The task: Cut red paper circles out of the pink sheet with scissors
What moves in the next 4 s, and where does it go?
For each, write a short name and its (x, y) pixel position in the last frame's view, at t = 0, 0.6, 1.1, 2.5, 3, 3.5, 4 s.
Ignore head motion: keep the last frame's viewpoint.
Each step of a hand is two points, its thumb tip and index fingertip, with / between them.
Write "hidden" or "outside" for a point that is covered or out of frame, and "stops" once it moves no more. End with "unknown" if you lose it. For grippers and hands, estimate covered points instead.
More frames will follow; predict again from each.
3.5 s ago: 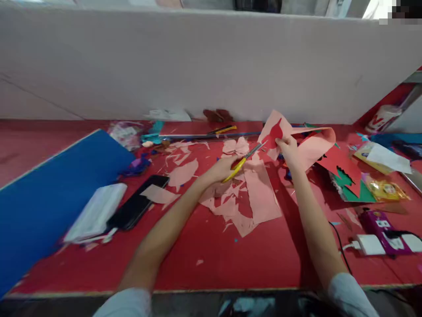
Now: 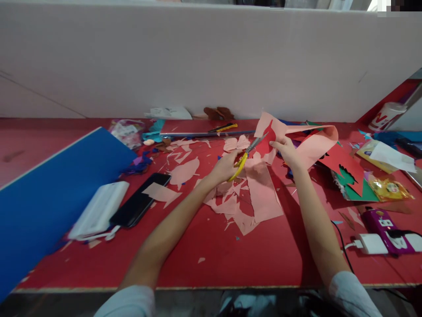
red paper cutout: hidden (265, 142) (261, 145) (261, 144) (260, 146) (258, 148) (258, 149)
small pink paper sheet: hidden (271, 128) (265, 131) (265, 131) (264, 133) stops
left hand: (244, 166)/(245, 153) (243, 165)/(245, 155) (243, 168)/(242, 157) (245, 167)/(246, 162) (244, 167)/(245, 157) (245, 166)/(245, 156) (244, 165)/(246, 161)

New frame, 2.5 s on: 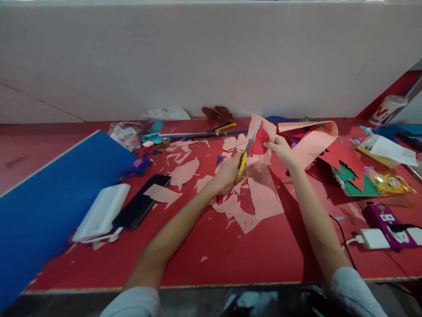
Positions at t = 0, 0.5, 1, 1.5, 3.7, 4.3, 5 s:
red paper cutout: (260, 142) (259, 144) (257, 146) (256, 147) (256, 152) (260, 141) (259, 141)
small pink paper sheet: (263, 129) (263, 131) (261, 132) (260, 132) (260, 139) (269, 130) (269, 130)
left hand: (245, 166)/(246, 161) (244, 165)/(245, 156) (244, 165)/(245, 154) (243, 164)/(245, 159) (241, 159)/(238, 154) (240, 162)/(240, 149) (241, 166)/(241, 150)
right hand: (263, 144)/(264, 144) (263, 146)/(263, 147) (261, 148)/(261, 148) (260, 148)/(261, 149) (260, 152)/(260, 154) (264, 142)/(263, 142) unknown

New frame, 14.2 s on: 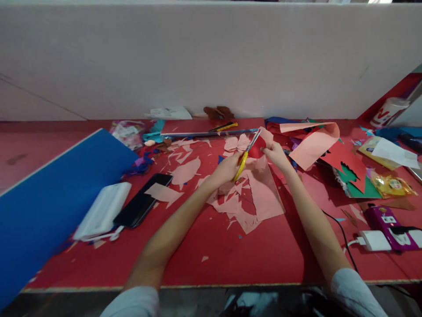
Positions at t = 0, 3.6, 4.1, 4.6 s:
yellow-handled scissors: (245, 155) (238, 149) (239, 164) (231, 166)
red paper cutout: (258, 148) (256, 147) (256, 147) (246, 155)
small pink paper sheet: (266, 138) (266, 137) (267, 136) (253, 147)
left hand: (246, 164)/(246, 157) (241, 156)/(241, 152) (239, 163)/(234, 166) (246, 154)/(245, 157)
right hand: (262, 149)/(265, 152) (259, 150)/(260, 152) (260, 148)/(259, 150) (251, 156)/(250, 157)

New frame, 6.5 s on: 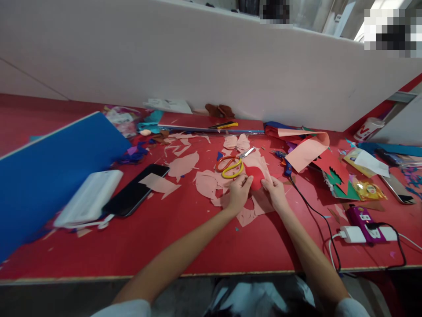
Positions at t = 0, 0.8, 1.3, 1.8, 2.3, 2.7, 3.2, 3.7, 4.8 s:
yellow-handled scissors: (235, 163) (235, 163) (235, 163) (235, 163) (235, 163) (235, 163) (235, 163) (240, 160) (228, 156)
red paper cutout: (255, 178) (255, 179) (254, 176) (256, 177) (258, 177) (260, 176) (261, 176) (264, 175) (266, 173)
small pink paper sheet: (260, 169) (259, 168) (261, 171) (261, 169) (263, 170) (263, 169) (263, 168) (265, 168) (264, 182)
left hand: (251, 177)/(248, 186) (252, 175)/(249, 181) (248, 173)/(245, 186) (251, 176)/(248, 189) (251, 175)/(248, 186) (249, 173)/(247, 178) (248, 172)/(245, 176) (241, 172)/(242, 170) (227, 172)/(225, 165)
right hand: (262, 181)/(264, 186) (265, 181)/(270, 187) (264, 180)/(263, 177) (259, 181)/(255, 180) (262, 180)/(258, 181) (265, 179)/(259, 177) (265, 178)/(261, 175) (267, 178)/(264, 177) (269, 176)/(267, 176)

